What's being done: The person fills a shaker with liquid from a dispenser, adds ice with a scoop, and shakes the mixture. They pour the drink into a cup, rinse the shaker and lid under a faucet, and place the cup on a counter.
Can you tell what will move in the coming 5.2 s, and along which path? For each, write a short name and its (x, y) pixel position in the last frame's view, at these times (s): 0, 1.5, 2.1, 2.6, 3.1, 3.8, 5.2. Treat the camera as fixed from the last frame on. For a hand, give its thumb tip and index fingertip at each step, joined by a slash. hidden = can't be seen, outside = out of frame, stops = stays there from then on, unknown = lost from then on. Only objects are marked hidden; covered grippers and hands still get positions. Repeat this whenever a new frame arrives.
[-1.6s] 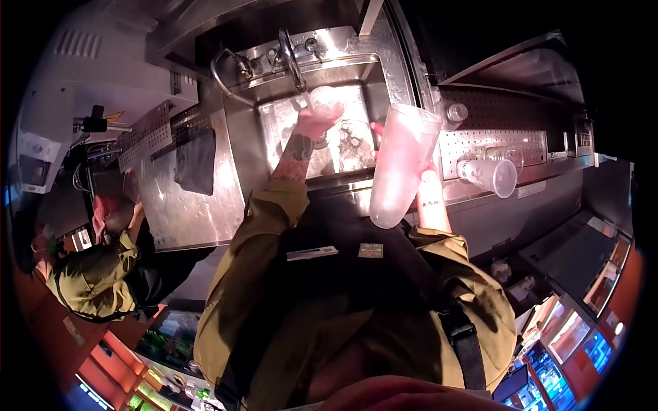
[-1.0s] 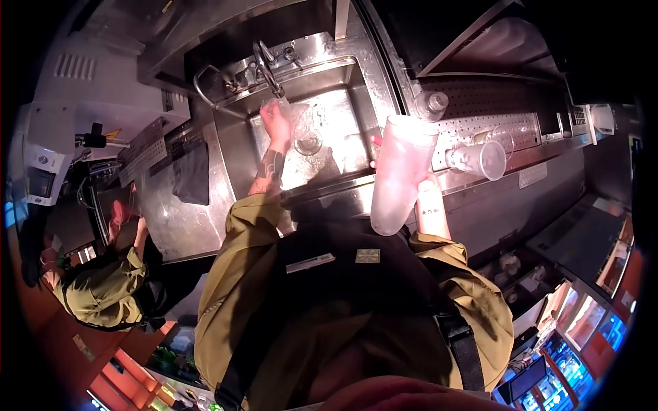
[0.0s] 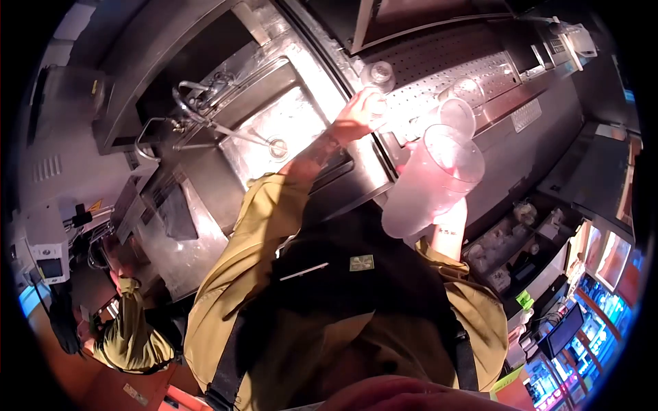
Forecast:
clear plastic shaker cup: (432, 181) (222, 140) (252, 133) (262, 146) (246, 130) (261, 159) (602, 159)
left hand: (385, 121)/(379, 97) (248, 146)/(220, 123) (235, 131)/(231, 123) (244, 122)/(242, 128) (264, 133)/(239, 117) (220, 157)/(238, 150) (596, 164)/(599, 146)
right hand: (428, 183)/(409, 152) (296, 123)/(297, 128) (283, 157)/(281, 119) (282, 156)/(299, 137) (247, 94)/(255, 76) (223, 97)/(229, 92) (581, 156)/(594, 166)

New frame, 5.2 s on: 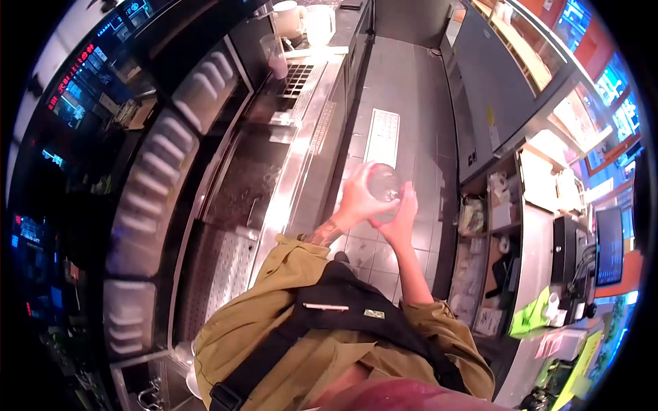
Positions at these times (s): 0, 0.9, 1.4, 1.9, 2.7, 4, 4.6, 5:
clear plastic shaker cup: (382, 191) (345, 31) (313, 46) (283, 70) (276, 56) stops
clear shaker cup with pink drink: (275, 57) (270, 49) (229, 102) (201, 273) (205, 268) stops
small plastic measuring cup: hidden hidden hidden hidden hidden (356, 21) (338, 9) (338, 9)
left hand: (394, 198)/(375, 162) (285, 49)/(261, 51) (242, 92)/(217, 106) (202, 258)/(197, 288) (252, 325)/(261, 344) (351, 39)/(336, 31) (292, 38)/(266, 42) (287, 38)/(263, 38)
right hand: (372, 214)/(408, 185) (346, 47)/(346, 37) (318, 59)/(309, 43) (292, 82)/(281, 65) (281, 70)/(281, 61) (355, 29)/(360, 25) outside outside

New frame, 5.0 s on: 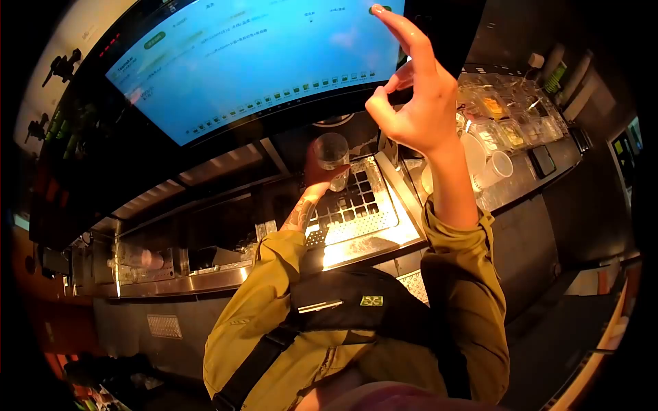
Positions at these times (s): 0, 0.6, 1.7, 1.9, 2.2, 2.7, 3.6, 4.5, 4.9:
metal ice scoop: hidden hidden hidden hidden hidden hidden (223, 262) (205, 251) (177, 235)
left hand: (349, 167)/(320, 138) (348, 167)/(319, 139) (351, 164)/(318, 141) (354, 163)/(318, 141) (349, 182)/(304, 161) (191, 295)/(188, 293) (159, 258)/(153, 262) stops
right hand: (381, 82)/(394, 11) (427, 197)/(435, 168) (399, 261)/(394, 247) (404, 269)/(399, 257) (384, 286)/(379, 277) (226, 274)/(226, 274) (221, 257)/(221, 257) (216, 253)/(217, 249) (185, 234)/(187, 232)

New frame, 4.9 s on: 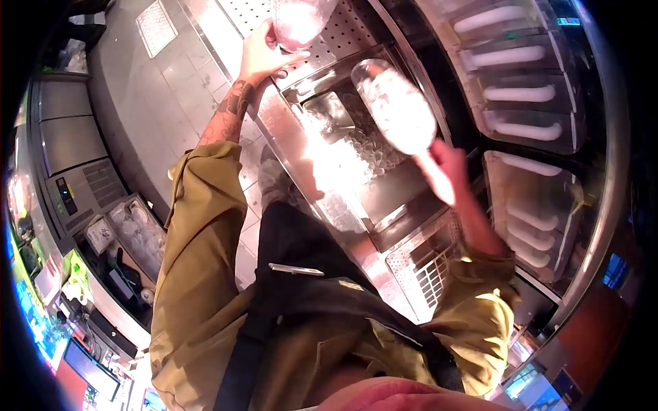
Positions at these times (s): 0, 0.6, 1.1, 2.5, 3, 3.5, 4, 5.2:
clear shaker cup with pink drink: (302, 18) (305, 30) (302, 26) (302, 27) (305, 19) (314, 15) stops
metal ice scoop: (398, 110) (454, 39) (394, 81) (464, 56) (426, 20) (423, 19) (422, 41) (346, 92)
left hand: (306, 53)/(287, 24) (308, 56)/(293, 29) (303, 55)/(288, 29) (301, 52)/(287, 23) (302, 52)/(286, 22) (303, 54)/(287, 25) (266, 20)/(256, 8) unknown
right hand: (414, 148)/(413, 143) (493, 79)/(486, 86) (398, 108)/(399, 121) (470, 107)/(468, 92) (448, 67)/(445, 56) (450, 71)/(445, 53) (460, 97)/(466, 94) (368, 116)/(379, 111)

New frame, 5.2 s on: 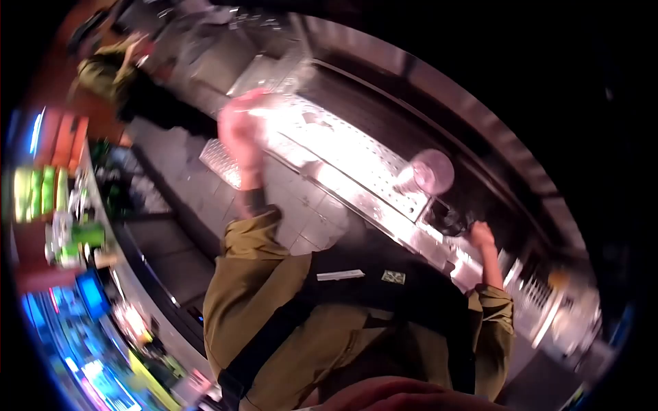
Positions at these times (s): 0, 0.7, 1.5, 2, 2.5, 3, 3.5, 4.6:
clear shaker cup with pink drink: (426, 174) (425, 165) (450, 187) (465, 194) (470, 192) (463, 167) (458, 160) (465, 179)
clear domed shaker lid: (259, 111) (444, 156) (475, 232) (472, 315) (486, 294) (504, 248) (498, 223) (496, 283)
left hand: (243, 110)/(250, 96) (462, 173)/(452, 143) (482, 192)/(495, 160) (476, 277)/(492, 264) (484, 311)/(505, 293) (503, 270)/(514, 257) (474, 304)/(480, 311) (493, 295)/(508, 299)
right hand: (465, 234)/(471, 229) (439, 159)/(416, 158) (494, 197)/(456, 187) (502, 175)/(467, 158) (505, 181)/(472, 164) (497, 172)/(466, 158) (498, 189)/(468, 177) (497, 207)/(473, 200)

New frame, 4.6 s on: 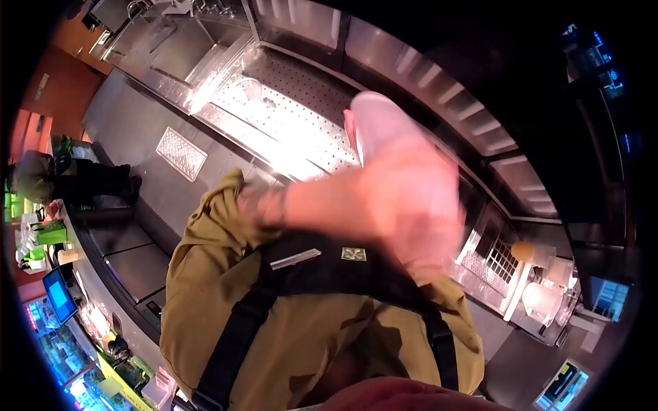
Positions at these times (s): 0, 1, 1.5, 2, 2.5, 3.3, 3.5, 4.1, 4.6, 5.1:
clear shaker cup with pink drink: (387, 134) (404, 144) (380, 124) (337, 127) (281, 122) (272, 106) (261, 96) (259, 95) (260, 92) (260, 89)
clear domed shaker lid: (422, 221) (417, 249) (406, 193) (376, 142) (274, 103) (242, 62) (233, 68) (245, 73) hidden hidden
left hand: (423, 237)/(440, 237) (417, 244)/(431, 258) (407, 211)/(424, 206) (374, 181)/(390, 165) (276, 120)/(280, 105) (236, 49)/(242, 44) (224, 52)/(232, 49) (234, 59)/(242, 56) unknown
right hand: (416, 146)/(385, 138) (424, 120)/(402, 112) (400, 117)/(388, 105) (371, 129)/(357, 120) (276, 130)/(278, 116) (257, 117)/(287, 97) (259, 124)/(280, 80) (271, 125)/(272, 77) (272, 121)/(273, 73) (274, 115)/(271, 70)

